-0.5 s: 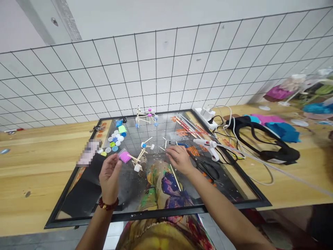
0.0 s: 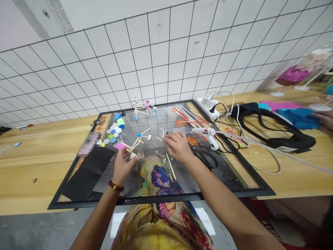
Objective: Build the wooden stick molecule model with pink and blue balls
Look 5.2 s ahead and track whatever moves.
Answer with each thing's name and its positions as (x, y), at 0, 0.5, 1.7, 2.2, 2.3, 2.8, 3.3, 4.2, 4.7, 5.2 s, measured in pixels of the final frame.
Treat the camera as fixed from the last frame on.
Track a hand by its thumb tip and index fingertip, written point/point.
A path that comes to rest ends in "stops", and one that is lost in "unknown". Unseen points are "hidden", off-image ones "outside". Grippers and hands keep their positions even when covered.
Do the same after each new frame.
stick model with blue cap and white wheels: (135, 144) (135, 145) (137, 145) (137, 146) (137, 146) (137, 146) (138, 146) (135, 144) (129, 121) (144, 119)
left hand: (137, 157)/(129, 148) (134, 164)/(128, 146) (134, 161)/(129, 148) (134, 161)/(128, 147) (134, 161)/(129, 148) (133, 159)/(128, 150) (133, 160)/(129, 150) (138, 155)/(132, 147) (128, 134)/(126, 127) (138, 126)/(138, 121)
right hand: (166, 141)/(163, 139) (159, 129)/(159, 125) (152, 113)/(155, 112) (152, 111)/(155, 110) (156, 109)/(158, 109) (152, 115)/(152, 113) (154, 112)/(153, 108) (163, 140)/(162, 137) (160, 146)/(156, 144) (158, 147)/(154, 147)

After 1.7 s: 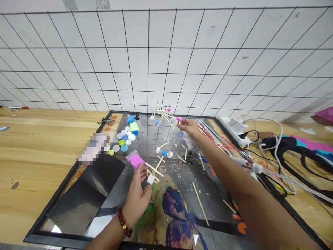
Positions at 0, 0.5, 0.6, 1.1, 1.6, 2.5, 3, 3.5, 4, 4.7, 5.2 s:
stick model with blue cap and white wheels: (158, 165) (158, 166) (158, 165) (157, 164) (158, 165) (156, 163) (153, 132) (165, 130) stops
short wooden stick: (165, 144) (165, 144) (165, 144) (165, 144) (165, 144) (165, 144) (165, 144) (165, 144) (165, 144) (171, 157) (174, 160)
left hand: (151, 184)/(145, 164) (151, 184)/(145, 163) (151, 184)/(144, 164) (150, 181)/(142, 166) (149, 182)/(143, 165) (157, 177)/(150, 164) (149, 148)/(146, 137) (157, 137)/(157, 130) (155, 133)/(149, 125) (164, 161)/(168, 162) (168, 163)/(171, 163)
right hand: (176, 125)/(178, 123) (175, 122)/(176, 121) (179, 121)/(180, 121) (173, 126)/(172, 123) (175, 123)/(174, 118) (192, 163)/(188, 159) (184, 169)/(179, 166) (182, 170)/(177, 169) (184, 170)/(179, 168) (199, 164)/(194, 162) (196, 165)/(192, 161)

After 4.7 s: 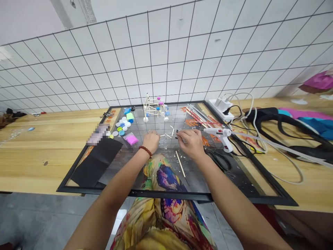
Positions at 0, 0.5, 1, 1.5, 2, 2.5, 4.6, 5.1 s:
short wooden stick: (160, 136) (161, 137) (159, 131) (142, 126) (137, 121) (127, 120) (135, 121) (142, 123)
long wooden stick: (180, 164) (180, 164) (180, 164) (178, 160) (151, 160) (146, 164) hidden hidden
small wooden stick piece: (168, 136) (168, 136) (168, 136) (168, 136) (168, 136) (168, 136) hidden (166, 126)
left hand: (153, 139)/(158, 141) (156, 139)/(159, 140) (155, 135)/(158, 135) (144, 126)/(142, 128) (139, 124)/(136, 126) (130, 121)/(128, 124) (138, 124)/(135, 126) (144, 127)/(141, 128)
right hand: (179, 135)/(176, 135) (178, 137)/(175, 135) (177, 137)/(175, 135) (185, 166)/(187, 168) (158, 160)/(158, 158) (144, 166)/(144, 165) unknown

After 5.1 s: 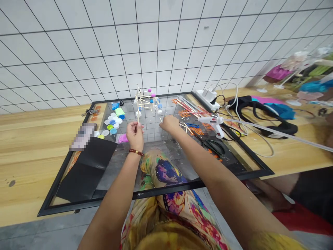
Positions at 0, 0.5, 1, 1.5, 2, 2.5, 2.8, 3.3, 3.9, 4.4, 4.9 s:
short wooden stick: (138, 119) (139, 119) (142, 121) (144, 122) (163, 126) (165, 133) (162, 134) (166, 132) (169, 131) (169, 132) (169, 133)
left hand: (141, 123)/(137, 124) (142, 123)/(139, 125) (143, 125)/(141, 126) (145, 125)/(143, 126) (160, 132)/(160, 131) (161, 133)/(163, 133) (163, 134)/(163, 131) (168, 132)/(167, 129) (168, 133)/(170, 130) (166, 133)/(167, 134) (164, 138)/(166, 140)
right hand: (163, 124)/(166, 121) (152, 121)/(151, 120) (150, 126)/(158, 118) (167, 119)/(167, 119) (182, 125)/(180, 124) (183, 130)/(179, 129) (168, 138)/(164, 137) (168, 136)/(166, 140) (175, 130)/(169, 129) (178, 129)/(172, 128) (176, 131)/(169, 129)

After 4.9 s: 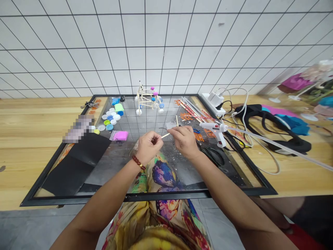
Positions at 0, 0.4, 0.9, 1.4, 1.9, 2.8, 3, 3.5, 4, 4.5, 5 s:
short wooden stick: (165, 135) (166, 137) (164, 134) (164, 136) (165, 135) (165, 136) (165, 135) (164, 137) (174, 147) stops
left hand: (159, 140)/(161, 142) (165, 140)/(163, 141) (163, 135)/(164, 139) (164, 137)/(164, 136) (161, 136)/(163, 138) (160, 139)/(162, 138) (161, 139)/(163, 140) (160, 140)/(161, 143) (167, 150)/(165, 149) stops
right hand: (174, 134)/(166, 131) (170, 135)/(165, 133) (172, 134)/(166, 133) (171, 134)/(165, 133) (170, 135)/(165, 132) (170, 134)/(166, 132) (170, 135)/(166, 132) (169, 138)/(164, 135) (167, 100)/(165, 101) (151, 93)/(155, 96) (153, 95)/(157, 91)

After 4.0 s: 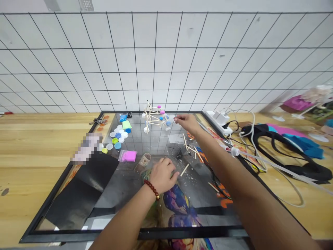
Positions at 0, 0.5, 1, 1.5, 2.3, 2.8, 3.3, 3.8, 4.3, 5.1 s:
stick model with pink cap and blue wheels: (157, 117) (155, 114) (156, 114) (156, 116) (156, 114) (156, 115) (156, 112) (164, 100) (168, 140) (163, 151)
left hand: (178, 173)/(175, 172) (175, 172)/(174, 173) (175, 171)/(175, 172) (176, 172)/(175, 173) (175, 172)/(176, 172) (176, 171)/(176, 172) (176, 172)/(175, 172) (176, 171)/(176, 172) (152, 146)/(144, 134) (156, 147)/(157, 145)
right hand: (175, 120)/(174, 120) (159, 111)/(162, 114) (161, 113)/(164, 109) (162, 115)/(162, 114) (161, 113)/(162, 114) (162, 113)/(164, 110) (158, 113)/(161, 112) (167, 100)/(172, 102) (171, 141)/(175, 142) (174, 153)/(170, 150)

